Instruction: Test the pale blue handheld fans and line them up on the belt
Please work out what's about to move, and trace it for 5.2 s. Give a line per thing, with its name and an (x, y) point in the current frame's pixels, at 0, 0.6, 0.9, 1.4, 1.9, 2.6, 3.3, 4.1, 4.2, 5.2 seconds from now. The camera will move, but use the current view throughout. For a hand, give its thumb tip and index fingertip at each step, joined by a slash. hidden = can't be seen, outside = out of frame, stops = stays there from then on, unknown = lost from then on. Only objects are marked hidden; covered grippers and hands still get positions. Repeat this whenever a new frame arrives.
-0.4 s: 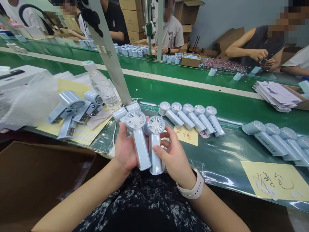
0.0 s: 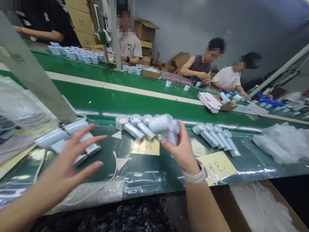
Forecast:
pale blue handheld fan: (162, 125) (179, 129) (177, 140) stops
pale blue handheld fan: (173, 132) (185, 135) (192, 136) stops
pale blue handheld fan: (56, 140) (54, 145) (40, 157) outside outside outside hidden (40, 167) (43, 167) (66, 153)
pale blue handheld fan: (82, 134) (82, 134) (68, 141) outside hidden hidden hidden (107, 162) (107, 163) (86, 177)
white charging cable: (92, 193) (92, 193) (92, 193) (92, 193) (55, 220) outside outside (56, 218) stops
left hand: (99, 167)/(102, 142) (69, 152)/(64, 144) (47, 165)/(23, 153) outside/(37, 173) unknown
right hand: (160, 139)/(178, 120) (173, 131)/(177, 121) (81, 167)/(75, 155) unknown

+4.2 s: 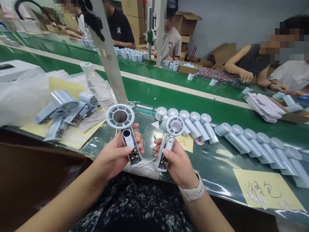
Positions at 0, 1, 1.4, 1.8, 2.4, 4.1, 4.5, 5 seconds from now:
pale blue handheld fan: (126, 131) (127, 126) (118, 133) (110, 136) (139, 150) hidden hidden hidden
pale blue handheld fan: (170, 140) (161, 146) (157, 147) (147, 140) (152, 142) stops
translucent bubble wrap bag: hidden hidden hidden hidden hidden hidden outside (107, 138)
left hand: (131, 144)/(138, 128) (129, 141)/(125, 130) (114, 145)/(114, 132) (109, 151)/(116, 134) (93, 135)/(101, 136) unknown
right hand: (163, 148)/(161, 142) (156, 158)/(153, 147) (151, 154)/(155, 139) (146, 148)/(147, 137) (127, 168)/(131, 153) unknown

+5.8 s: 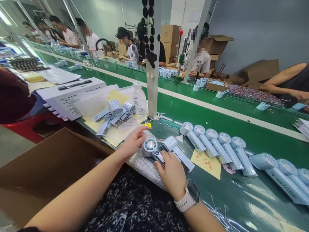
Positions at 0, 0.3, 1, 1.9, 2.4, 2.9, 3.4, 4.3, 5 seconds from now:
pale blue handheld fan: (154, 151) (159, 163) (58, 169) (80, 167) hidden hidden hidden hidden hidden
pale blue handheld fan: (178, 152) (178, 152) (175, 150) (180, 149) (176, 150) (175, 144) (160, 142) (153, 132) (155, 136)
pale blue handheld fan: (110, 109) (110, 109) (110, 109) (110, 109) (110, 109) (120, 120) (150, 145) (133, 138) (133, 142)
white charging cable: (147, 165) (147, 165) (147, 165) (147, 165) (147, 165) (147, 165) (164, 175) (147, 191) (151, 194)
translucent bubble wrap bag: (146, 142) (147, 138) (54, 169) (78, 169) (96, 167) hidden hidden hidden hidden
left hand: (147, 138)/(153, 132) (152, 157)/(167, 148) (52, 142)/(54, 125) (75, 159)/(73, 159) (101, 118)/(99, 111) (130, 127)/(130, 129) (136, 138)/(154, 145) (118, 131)/(145, 142) (113, 137)/(146, 144)
right hand: (159, 163)/(159, 155) (156, 156)/(154, 165) (173, 155)/(170, 150) (176, 159)/(179, 150) (178, 159)/(179, 152) (177, 151)/(176, 143) (181, 151)/(180, 151) (155, 174)/(154, 186) (158, 173)/(160, 185)

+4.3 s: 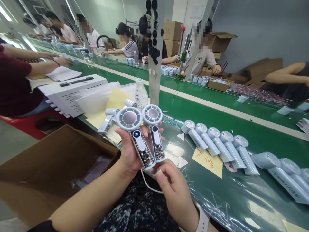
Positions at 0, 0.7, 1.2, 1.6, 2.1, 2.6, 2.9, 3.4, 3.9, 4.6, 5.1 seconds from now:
pale blue handheld fan: (154, 129) (157, 132) (161, 133) (160, 133) (165, 134) (168, 135) (168, 135) (166, 134) (167, 133) (159, 131) (163, 134)
pale blue handheld fan: (136, 134) (136, 138) (145, 138) (144, 138) (150, 137) (152, 138) (151, 138) (148, 138) (149, 137) (146, 132) (147, 139)
white charging cable: (149, 187) (153, 190) (145, 186) (145, 187) (150, 187) (147, 187) (146, 186) (146, 187) (146, 187) (150, 177) (150, 185)
left hand: (120, 127)/(147, 139) (116, 132)/(149, 140) (128, 133)/(155, 144) (128, 133)/(154, 144) (160, 151)/(158, 138) (161, 152)/(157, 140) (156, 152)/(157, 140) (130, 132)/(154, 140) (131, 131)/(154, 139) (133, 126)/(151, 137) (132, 135)/(153, 145)
right hand: (157, 171)/(157, 182) (160, 170)/(162, 181) (153, 168)/(155, 183) (154, 168)/(154, 183) (157, 167)/(158, 179) (156, 171)/(159, 181) (154, 172)/(156, 182) (152, 174)/(153, 180) (152, 173)/(154, 179) (153, 175)/(156, 186) (162, 163)/(160, 179)

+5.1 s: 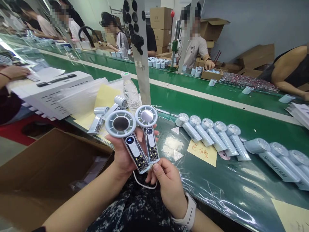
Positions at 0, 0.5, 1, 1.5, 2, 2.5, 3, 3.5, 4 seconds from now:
pale blue handheld fan: (149, 131) (167, 124) (185, 147) (179, 150) (179, 151) (183, 151) (182, 152) (182, 156) (187, 159)
pale blue handheld fan: (128, 139) (153, 151) (152, 138) (154, 140) (154, 141) (152, 143) (153, 145) (161, 150) (157, 149)
white charging cable: (141, 184) (164, 173) stops
left hand: (113, 136)/(141, 143) (153, 154)/(157, 140) (158, 157)/(163, 137) (160, 158)/(162, 139) (158, 151)/(162, 140) (155, 154)/(158, 148) (158, 153)/(160, 148) (159, 151)/(160, 143) (161, 150)/(166, 150)
right hand: (153, 161)/(152, 176) (172, 154)/(167, 136) (180, 160)/(176, 149) (175, 163)/(172, 148) (174, 161)/(172, 151) (180, 156)/(174, 154) (180, 155)/(175, 154) (189, 151)/(175, 149) (192, 151)/(182, 161)

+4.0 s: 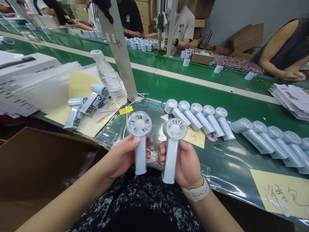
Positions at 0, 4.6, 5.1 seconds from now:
pale blue handheld fan: (172, 146) outside outside
pale blue handheld fan: (140, 139) (279, 172) (294, 180)
pale blue handheld fan: (74, 112) hidden (80, 104)
pale blue handheld fan: (95, 97) hidden (96, 109)
right hand: (178, 137)/(167, 148) (283, 184)/(274, 169) (231, 151)/(227, 145)

